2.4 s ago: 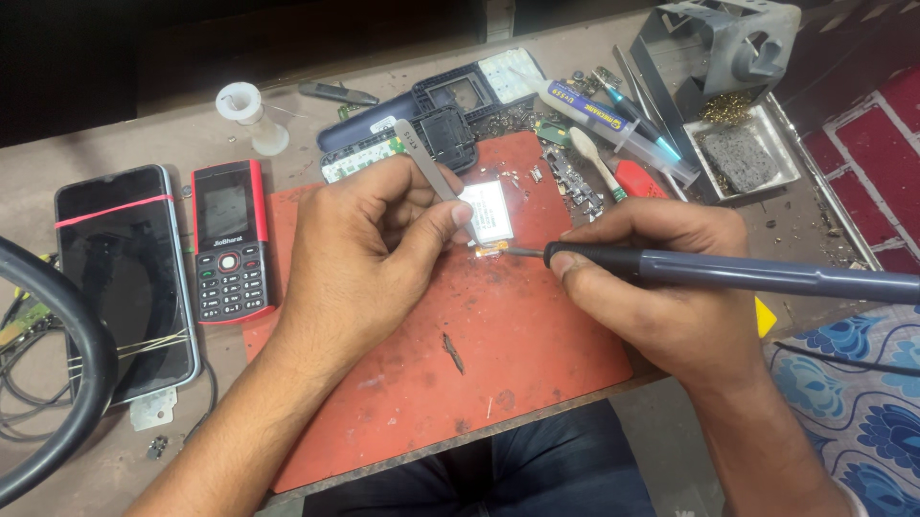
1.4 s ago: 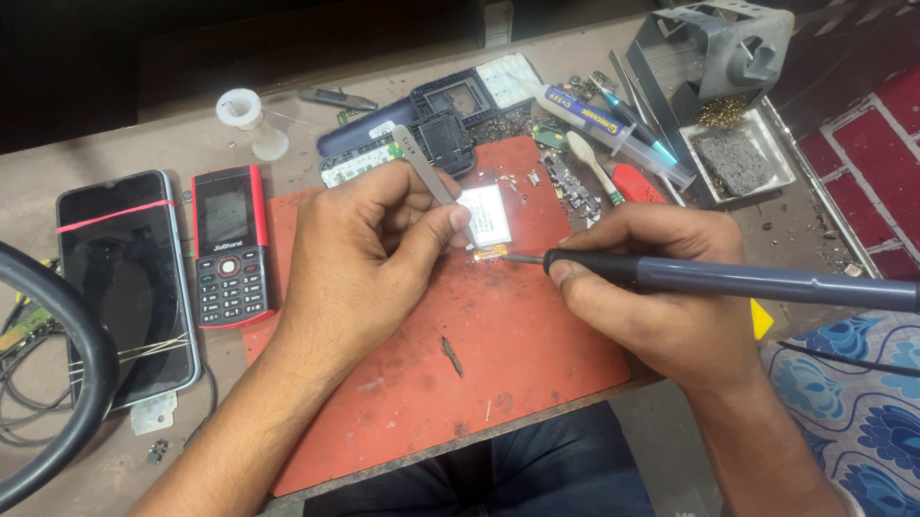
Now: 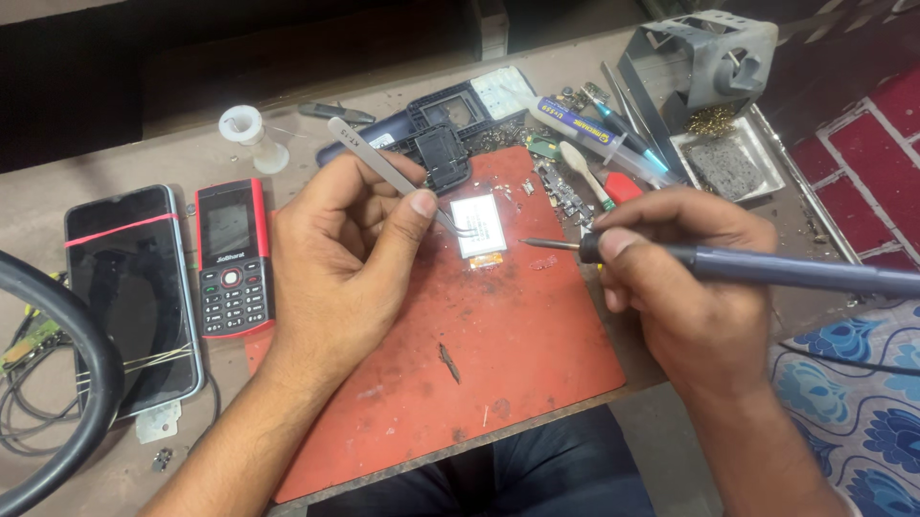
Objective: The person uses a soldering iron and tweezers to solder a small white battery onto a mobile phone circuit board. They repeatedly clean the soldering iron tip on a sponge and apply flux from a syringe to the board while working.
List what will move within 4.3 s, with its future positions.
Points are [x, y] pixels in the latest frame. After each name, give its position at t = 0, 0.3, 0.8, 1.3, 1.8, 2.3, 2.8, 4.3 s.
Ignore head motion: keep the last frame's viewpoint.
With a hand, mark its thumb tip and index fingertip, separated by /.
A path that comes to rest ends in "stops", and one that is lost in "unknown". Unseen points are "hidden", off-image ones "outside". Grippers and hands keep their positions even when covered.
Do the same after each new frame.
blue-grey soldering iron: [747, 267] [772, 235] outside outside [902, 165] [908, 166] [915, 162] [710, 248]
metal tweezers: [391, 174] [394, 176] [436, 160] [754, 10] [736, 42] [731, 47] [730, 50] [398, 145]
left hand: [422, 196]/[420, 179] [424, 198]/[422, 180] [453, 190]/[462, 176] [696, 33]/[733, 15] [650, 82]/[705, 54] [651, 82]/[705, 57] [655, 85]/[712, 57] [402, 215]/[386, 134]
right hand: [616, 239]/[601, 230] [659, 200]/[647, 224] [826, 170]/[805, 152] [774, 123]/[779, 101] [761, 132]/[770, 116] [762, 128]/[767, 109] [768, 120]/[767, 103] [621, 192]/[602, 152]

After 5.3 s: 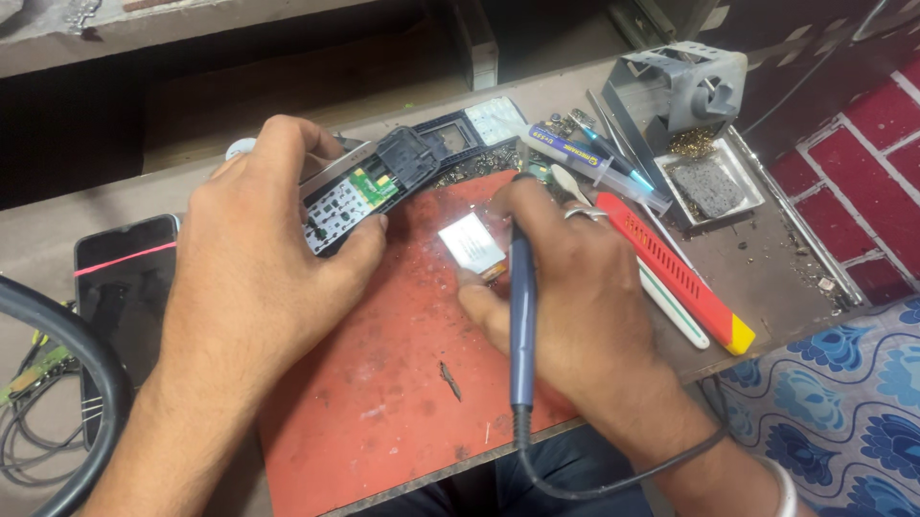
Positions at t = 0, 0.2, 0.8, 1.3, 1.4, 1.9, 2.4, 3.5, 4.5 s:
blue-grey soldering iron: [522, 294] [595, 287] [688, 252] [597, 264] [614, 258] [599, 278] [672, 283] [693, 290] [693, 288]
metal tweezers: [331, 171] [341, 174] [427, 206] [450, 232] [440, 231] hidden hidden hidden hidden
small white battery with orange connector: [471, 244] [505, 229] [542, 233] [470, 250] [453, 250] [455, 263] [466, 263] [459, 262] [458, 263]
opened phone body with circuit board: [359, 194] [371, 197] [478, 254] [479, 257] [474, 261] [474, 259] [486, 259] [477, 261] [477, 261]
left hand: [375, 218]/[322, 160] [379, 228]/[331, 165] [443, 239]/[423, 159] [453, 286]/[459, 229] [438, 283]/[447, 225] [456, 290]/[465, 242] [455, 289]/[466, 245] [447, 285]/[458, 243] [450, 289]/[458, 244]
right hand: [464, 281]/[502, 220] [509, 258]/[557, 189] [572, 259]/[603, 183] [515, 282]/[534, 188] [538, 254]/[560, 177] [528, 255]/[535, 202] [571, 241]/[572, 171] [579, 287]/[577, 260] [576, 284]/[574, 257]

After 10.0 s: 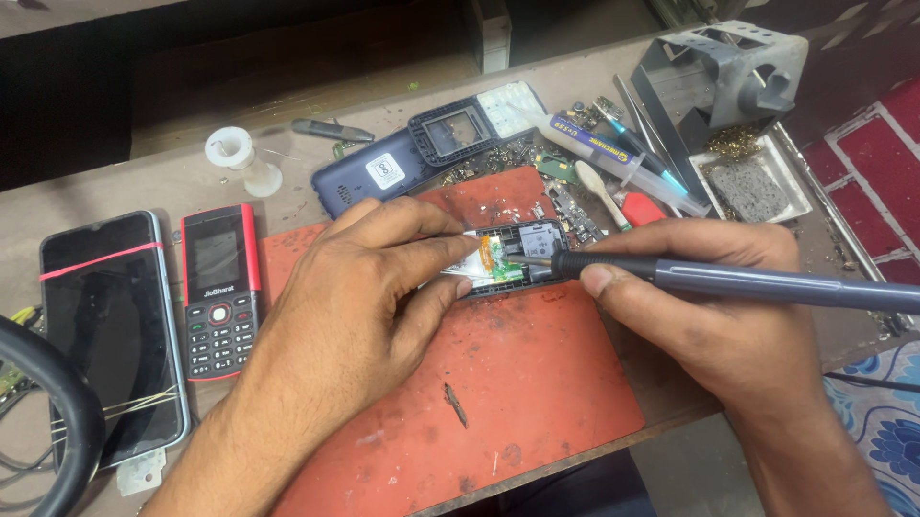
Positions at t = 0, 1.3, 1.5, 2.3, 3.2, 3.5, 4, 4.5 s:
blue-grey soldering iron: [730, 281] [734, 283] [732, 282] [720, 293] stops
small white battery with orange connector: [470, 264] [449, 248] stops
left hand: [455, 293]/[468, 243] [458, 292]/[474, 248] [458, 298]/[477, 252] [461, 298]/[484, 247] stops

